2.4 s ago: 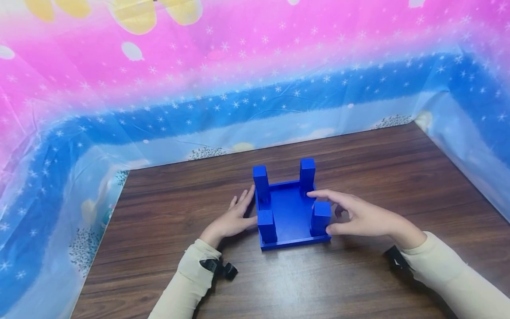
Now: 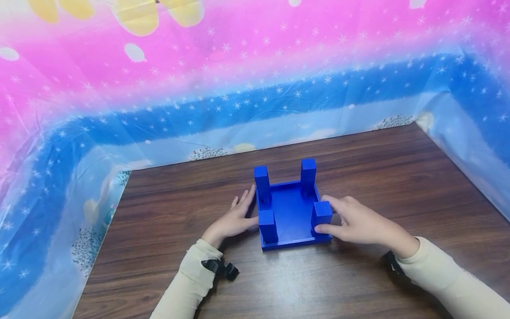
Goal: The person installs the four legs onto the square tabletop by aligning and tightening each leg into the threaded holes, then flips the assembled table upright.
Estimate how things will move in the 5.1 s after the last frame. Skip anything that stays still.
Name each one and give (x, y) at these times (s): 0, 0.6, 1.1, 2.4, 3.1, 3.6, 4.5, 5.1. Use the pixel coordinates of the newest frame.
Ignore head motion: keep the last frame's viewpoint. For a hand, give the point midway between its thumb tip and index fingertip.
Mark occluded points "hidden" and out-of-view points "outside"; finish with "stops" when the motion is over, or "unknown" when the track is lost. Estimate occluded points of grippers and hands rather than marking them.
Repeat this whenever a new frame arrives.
blue square table leg: (320, 219) (320, 219) (320, 220) (320, 220) (324, 208) (320, 188) (312, 170) (310, 170)
left hand: (255, 198) (253, 196) (254, 220) (266, 234) (266, 233) (262, 219) (261, 210) (262, 224)
right hand: (308, 217) (309, 214) (312, 223) (324, 237) (314, 225) (315, 204) (314, 200) (312, 218)

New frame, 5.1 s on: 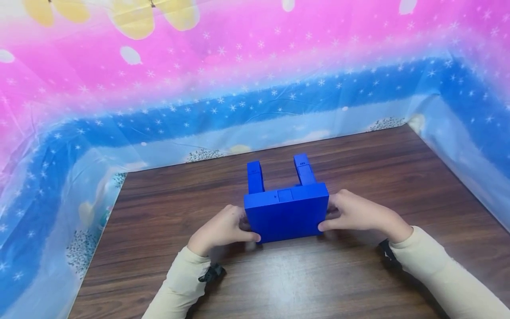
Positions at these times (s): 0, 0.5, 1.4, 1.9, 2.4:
blue square tabletop with attached legs: (288, 213) (287, 213) (286, 199) (285, 191) (284, 185)
left hand: (258, 224) (257, 225) (253, 210) (251, 197) (247, 181)
right hand: (307, 218) (306, 220) (313, 194) (311, 184) (305, 172)

